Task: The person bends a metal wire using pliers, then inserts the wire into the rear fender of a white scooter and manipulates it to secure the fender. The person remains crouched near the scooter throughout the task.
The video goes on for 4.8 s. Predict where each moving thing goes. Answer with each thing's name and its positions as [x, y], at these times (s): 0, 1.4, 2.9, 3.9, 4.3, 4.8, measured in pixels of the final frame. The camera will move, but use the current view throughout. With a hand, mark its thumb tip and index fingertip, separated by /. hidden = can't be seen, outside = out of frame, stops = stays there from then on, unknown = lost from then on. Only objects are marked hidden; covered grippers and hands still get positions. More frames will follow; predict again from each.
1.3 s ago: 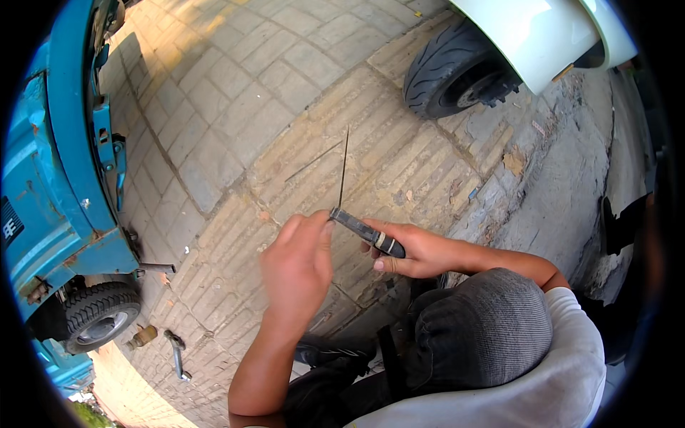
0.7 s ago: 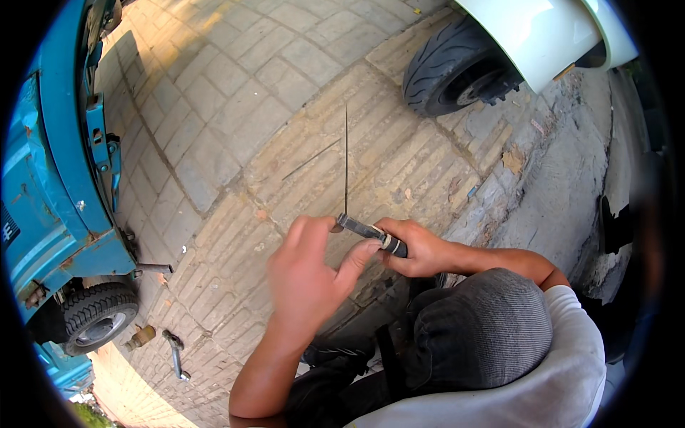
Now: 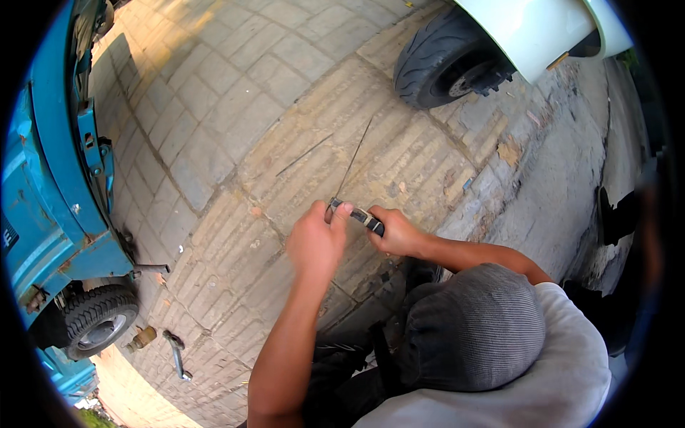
black-handled pliers: [360, 216] [358, 214] [355, 217] [350, 227] stops
thin dark metal wire: [349, 171] [339, 163] [335, 159] [331, 170] [332, 173] [326, 164]
left hand: [348, 205]/[326, 226] [312, 210]/[313, 200] [303, 206]/[304, 200] [328, 209]/[310, 193] [340, 210]/[307, 185] [337, 209]/[296, 179]
right hand: [371, 231]/[369, 221] [362, 245]/[380, 247] [367, 247]/[370, 236] [364, 259]/[354, 231] [363, 262]/[352, 235] [361, 262]/[351, 236]

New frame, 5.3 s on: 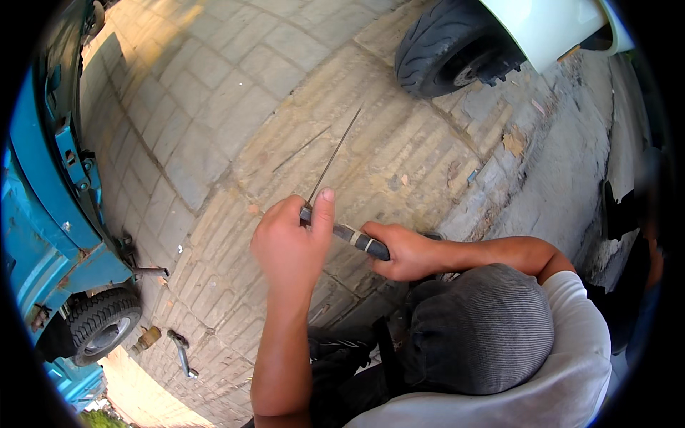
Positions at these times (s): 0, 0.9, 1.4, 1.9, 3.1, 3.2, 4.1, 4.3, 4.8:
black-handled pliers: [349, 234] [331, 247] [333, 245] [335, 252] [352, 232] [353, 232] [354, 227] [369, 236] [371, 248]
thin dark metal wire: [330, 163] [303, 165] [301, 178] [301, 176] [363, 195] [364, 196] [363, 208] stops
left hand: [324, 195]/[305, 223] [286, 206]/[284, 228] [314, 215]/[288, 222] [307, 213]/[287, 227] [273, 203]/[292, 192] [275, 202]/[294, 193] [362, 233]/[303, 200] [343, 221]/[305, 214] [344, 230]/[310, 229]
right hand: [373, 261]/[366, 245] [362, 282]/[348, 266] [357, 281]/[335, 255] [369, 287]/[354, 277] [373, 247]/[361, 215] [374, 247]/[362, 214] [380, 240]/[371, 212] [378, 249]/[368, 221] [380, 260]/[367, 231]

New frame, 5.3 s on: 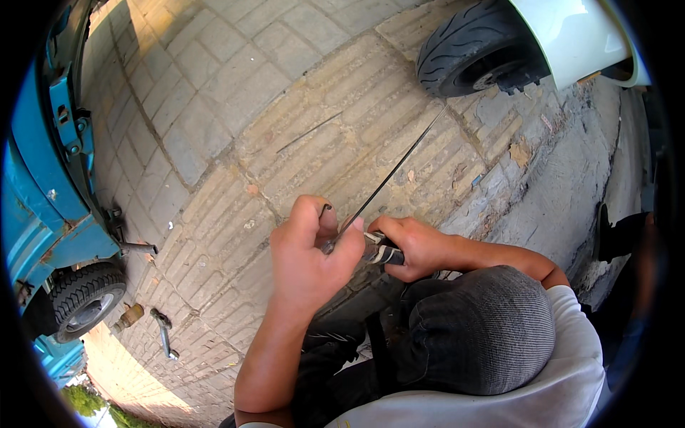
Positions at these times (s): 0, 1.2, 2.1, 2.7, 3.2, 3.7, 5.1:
black-handled pliers: [375, 250] [370, 242] [371, 191] [364, 187] [369, 212] [373, 222] [385, 228]
thin dark metal wire: [377, 192] [364, 196] [294, 150] [313, 157] [321, 195] [328, 203] [355, 198]
left hand: [357, 221]/[328, 222] [319, 195]/[337, 200] [275, 184]/[288, 178] [290, 190]/[304, 186] [299, 203]/[300, 181] [316, 214]/[326, 199] [355, 266]/[334, 207]
right hand: [385, 262]/[370, 234] [386, 262]/[363, 231] [381, 222]/[386, 203] [379, 212]/[387, 194] [385, 235]/[392, 219] [387, 257]/[395, 238] [401, 245]/[376, 203]

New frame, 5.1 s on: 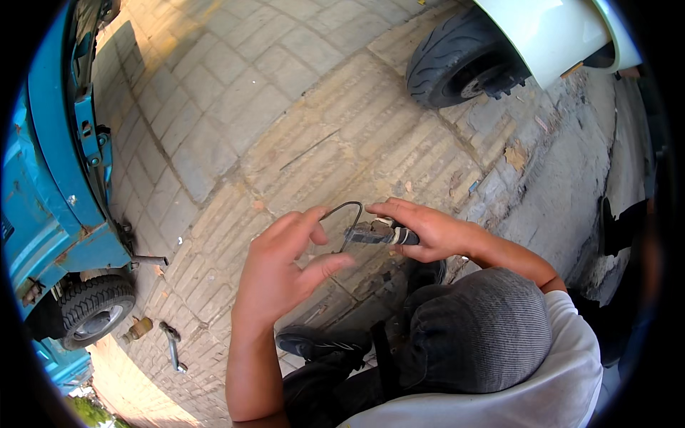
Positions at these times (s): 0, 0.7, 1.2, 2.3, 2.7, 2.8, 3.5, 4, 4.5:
black-handled pliers: [381, 233] [382, 245] [381, 242] [368, 204] [366, 193] [369, 197] [383, 200] stops
thin dark metal wire: [348, 203] [359, 206] [356, 201] [343, 176] [341, 169] [344, 167] [331, 167] [350, 169] [340, 157]
left hand: [350, 266]/[329, 213] [358, 271]/[337, 214] [359, 264]/[333, 213] [346, 203]/[324, 231] [346, 192]/[327, 219] [348, 194]/[329, 211] [321, 206]/[308, 189] [352, 213]/[336, 193] [327, 200]/[326, 179]
right hand: [397, 250]/[372, 211] [394, 259]/[368, 222] [397, 256]/[378, 228] [386, 221]/[382, 194] [386, 207]/[383, 186] [389, 213]/[382, 192] [400, 219]/[392, 186] [390, 216]/[390, 186] [401, 229]/[406, 219]

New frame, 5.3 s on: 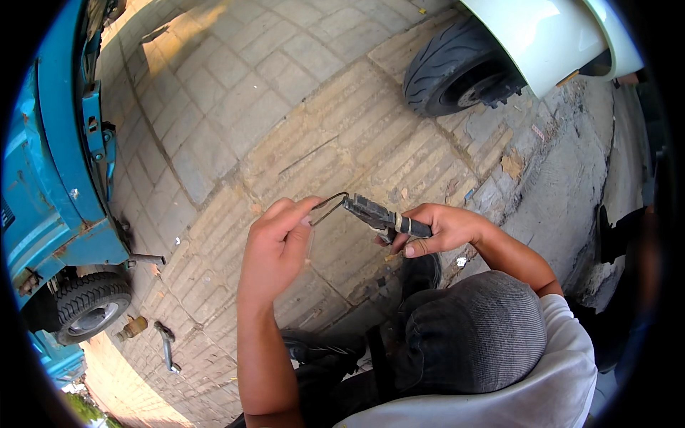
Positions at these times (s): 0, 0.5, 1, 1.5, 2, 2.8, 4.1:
black-handled pliers: [383, 218] [385, 213] [373, 227] [372, 240] [373, 242] [365, 232] [381, 226]
thin dark metal wire: [334, 197] [337, 196] [328, 204] [332, 211] [336, 211] [325, 205] [351, 190]
left hand: [310, 221]/[317, 201] [325, 228]/[321, 196] [321, 230]/[317, 205] [318, 238]/[319, 214] [325, 245]/[325, 215] [323, 239]/[321, 210] [351, 241]/[328, 195]
right hand: [406, 257]/[396, 249] [398, 248]/[385, 229] [403, 273]/[379, 266] [395, 285]/[372, 276] [394, 291]/[371, 281] [384, 281]/[366, 272] [395, 244]/[381, 214]

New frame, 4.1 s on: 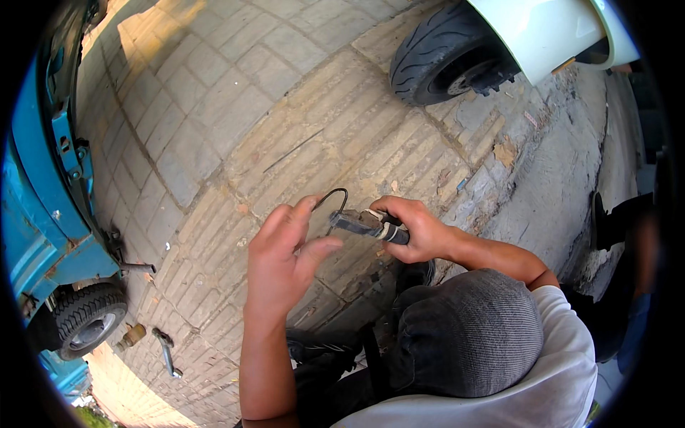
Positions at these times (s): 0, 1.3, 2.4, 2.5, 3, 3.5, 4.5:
black-handled pliers: [370, 225] [365, 232] [359, 255] [358, 256] [361, 257] [364, 275] [359, 282]
thin dark metal wire: [335, 190] [320, 192] [322, 243] [320, 243] [323, 250] [325, 263] [322, 298]
left hand: [338, 245]/[311, 197] [342, 256]/[307, 211] [319, 221]/[325, 242] [317, 221]/[323, 242] [319, 224]/[325, 245] [321, 226]/[323, 257] [333, 260]/[327, 275]
right hand: [386, 243]/[369, 212] [383, 250]/[357, 215] [381, 273]/[352, 249] [380, 275]/[348, 248] [380, 275]/[354, 250] [386, 291]/[344, 251] [379, 290]/[366, 273]

